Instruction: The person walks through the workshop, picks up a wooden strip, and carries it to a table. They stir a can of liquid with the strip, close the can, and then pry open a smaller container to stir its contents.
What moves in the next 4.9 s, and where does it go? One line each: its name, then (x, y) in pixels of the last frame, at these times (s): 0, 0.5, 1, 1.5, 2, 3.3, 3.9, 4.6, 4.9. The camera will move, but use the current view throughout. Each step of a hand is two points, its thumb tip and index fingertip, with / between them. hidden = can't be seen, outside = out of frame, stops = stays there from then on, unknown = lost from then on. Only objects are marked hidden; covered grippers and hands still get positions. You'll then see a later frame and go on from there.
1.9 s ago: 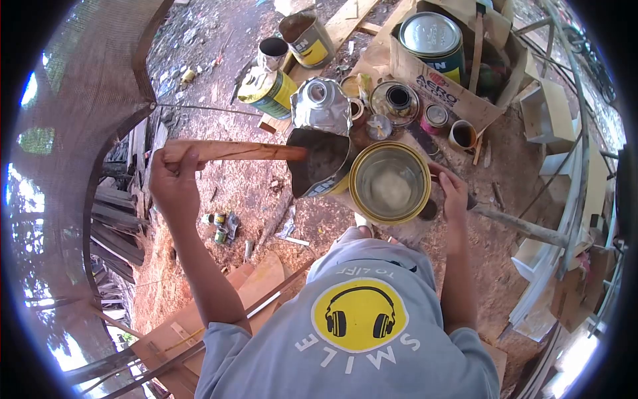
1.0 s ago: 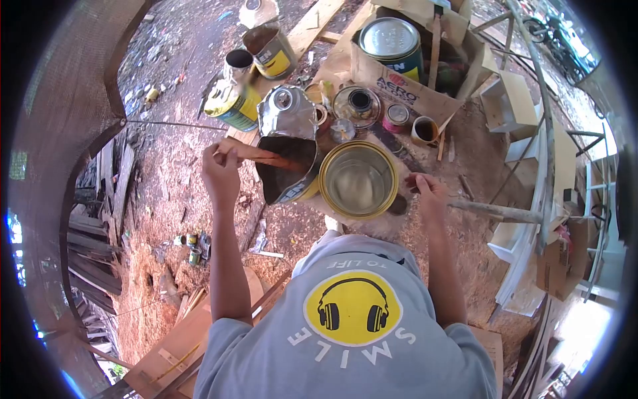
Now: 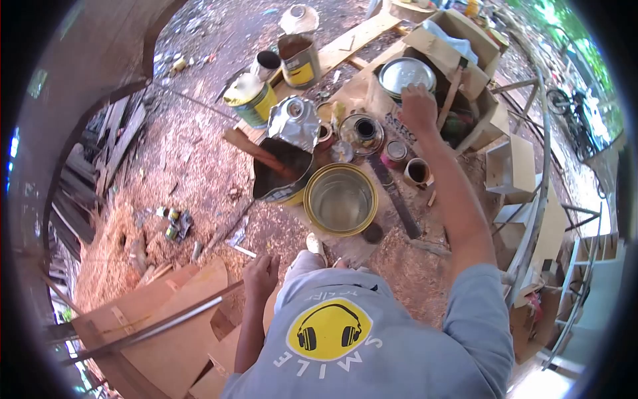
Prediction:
gold Hudson can lid: (407, 77) (403, 77) (353, 170) (338, 198) (335, 197) (330, 197) (334, 200) (338, 199) (339, 198)
left hand: (277, 257)/(271, 266) (271, 252)/(265, 261) (293, 231)/(291, 232) (319, 224)/(309, 227) (315, 224)/(306, 213) (327, 243)/(339, 224) (326, 242)/(338, 225) (315, 223)/(308, 221) (320, 204)/(315, 222)
right hand: (407, 100)/(407, 98) (407, 94)/(408, 93) (388, 150)/(390, 149) (372, 190)/(376, 184) (368, 191)/(371, 181) (355, 183)/(353, 202) (317, 151)/(329, 173) (322, 176)/(325, 195) (403, 246)/(408, 256)

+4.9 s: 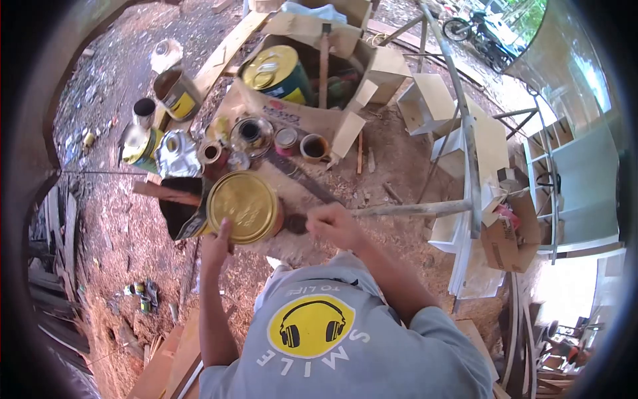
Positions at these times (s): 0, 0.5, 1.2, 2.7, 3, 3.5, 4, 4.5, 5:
gold Hudson can lid: (241, 206) (241, 205) (268, 166) (347, 4) stops
large orange varnish can: (251, 210) (259, 208) (273, 179) (345, 18) stops
left hand: (226, 220)/(232, 238) (225, 225)/(239, 237) (235, 202)/(239, 203) (347, 6)/(345, 17) (392, 25)/(389, 32) (384, 33)/(382, 42) (325, 25)/(323, 25) (313, 19)/(309, 20) (318, 24)/(315, 24)
right hand: (310, 226)/(323, 232) (402, 207)/(402, 205) (306, 142)/(284, 135) outside outside outside/(368, 2) stops

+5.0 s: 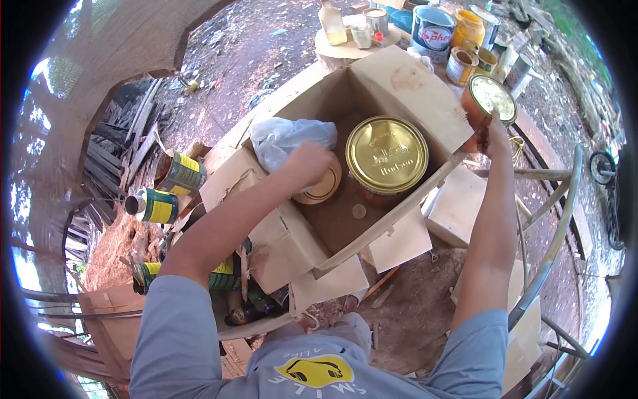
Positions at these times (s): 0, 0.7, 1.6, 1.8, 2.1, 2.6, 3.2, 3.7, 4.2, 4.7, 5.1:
squat gold tin with brown label: (319, 181) (315, 185) (299, 171) (212, 191) (175, 269) (179, 328) (164, 380) (174, 396) (140, 365) (144, 347) (134, 335)
left hand: (319, 174)/(322, 165) (322, 185)/(345, 172) (269, 194)/(254, 161) (170, 206)/(153, 175) (119, 266)/(138, 252) (158, 326)/(173, 322) (166, 381)/(173, 379) outside (149, 370)/(147, 368) (144, 338)/(150, 337) (141, 338)/(147, 336)
right hand: (497, 107)/(484, 126) (495, 108)/(485, 126) (484, 105)/(473, 113) (478, 103)/(469, 110) (478, 103)/(470, 102) (317, 250)/(335, 181) (157, 392)/(141, 378) (162, 375)/(169, 370) (145, 364)/(146, 355) (143, 343)/(146, 339) (137, 332)/(134, 323)

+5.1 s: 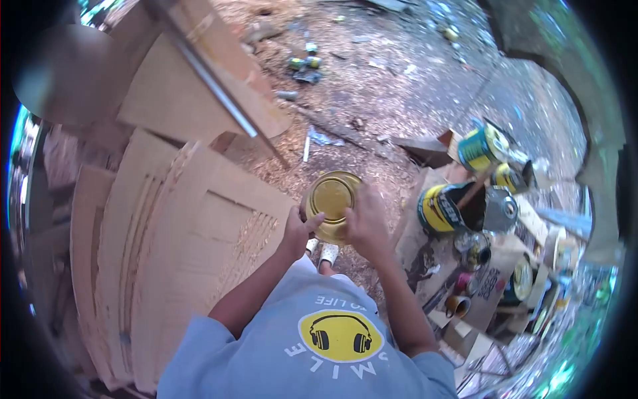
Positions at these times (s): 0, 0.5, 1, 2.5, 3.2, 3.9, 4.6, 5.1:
squat gold tin with brown label: (335, 206) (328, 215) (326, 205) (414, 274) (419, 255) (428, 257) (426, 250) (426, 250)
long dark metal blade: (441, 292) (441, 292) (441, 292) (441, 292) (441, 292) (394, 314) (373, 319) (391, 321)
left hand: (318, 212)/(314, 209) (303, 201)/(299, 196) (297, 188)/(307, 191) (408, 240)/(398, 237) (391, 234)/(384, 237) (418, 239)/(395, 234) (414, 222)/(401, 228) (400, 239)/(393, 245)
right hand: (348, 212)/(358, 190) (341, 230)/(354, 214) (430, 307)/(431, 311) (404, 292)/(412, 276) (430, 305)/(442, 307) (406, 323)/(412, 322) (392, 312)/(400, 310) (394, 317)/(399, 317)

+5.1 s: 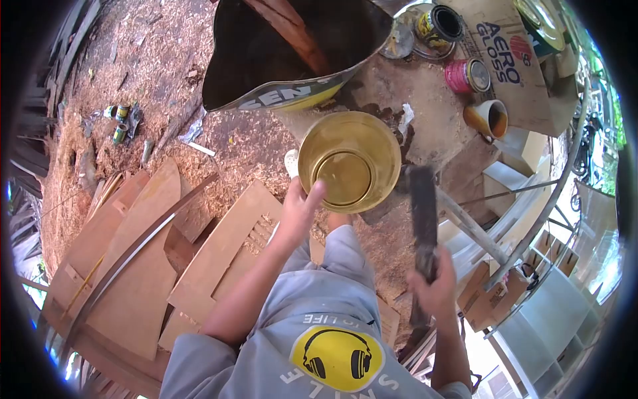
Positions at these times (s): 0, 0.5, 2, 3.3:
squat gold tin with brown label: (349, 162) (340, 246) (335, 184) (325, 196)
long dark metal blade: (424, 244) (454, 148) (407, 239) (367, 169)
left hand: (309, 178)/(317, 178) (274, 272)/(295, 240) (316, 165)/(295, 163) (260, 175)/(300, 176)
right hand: (414, 270)/(424, 251) (452, 166)/(462, 147) (410, 242)/(412, 238) (364, 177)/(369, 169)

